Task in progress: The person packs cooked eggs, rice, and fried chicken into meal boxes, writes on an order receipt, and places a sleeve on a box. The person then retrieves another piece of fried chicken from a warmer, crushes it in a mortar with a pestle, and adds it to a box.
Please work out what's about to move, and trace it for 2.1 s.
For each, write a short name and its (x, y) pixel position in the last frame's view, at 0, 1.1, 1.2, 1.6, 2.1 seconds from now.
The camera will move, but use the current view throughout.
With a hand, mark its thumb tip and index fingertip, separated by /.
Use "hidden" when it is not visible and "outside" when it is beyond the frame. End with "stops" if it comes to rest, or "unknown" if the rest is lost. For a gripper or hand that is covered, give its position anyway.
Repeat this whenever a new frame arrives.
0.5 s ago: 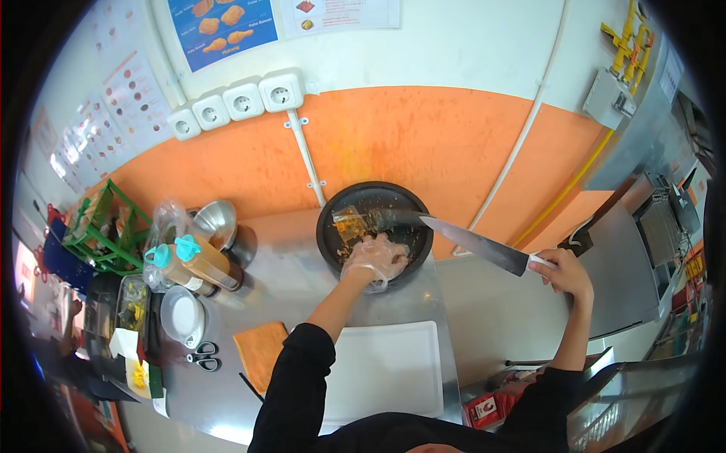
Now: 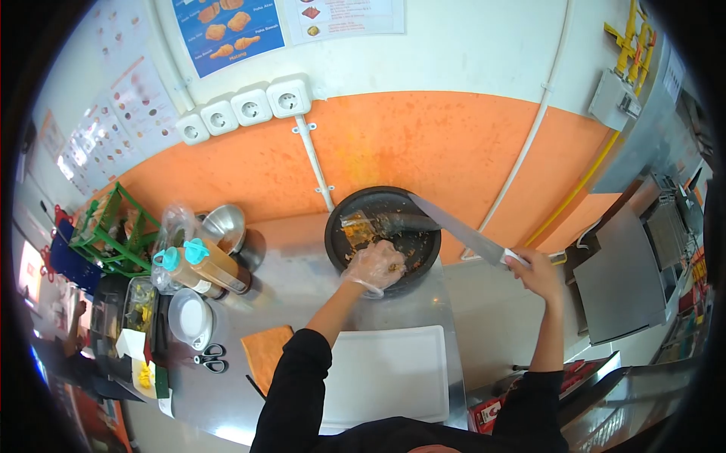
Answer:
large knife with white handle: (471, 237) (369, 254) stops
crushed fried chicken piece: (386, 260) (152, 385) (137, 382) (152, 374) (158, 382)
left hand: (397, 270)/(398, 264) (134, 374)/(138, 369) (125, 369)/(128, 368) (152, 373)/(149, 366) (134, 365)/(143, 362)
right hand: (507, 259)/(508, 260) (363, 323)/(366, 306) (350, 349)/(353, 334) (278, 390)/(278, 380) (208, 400)/(204, 391)

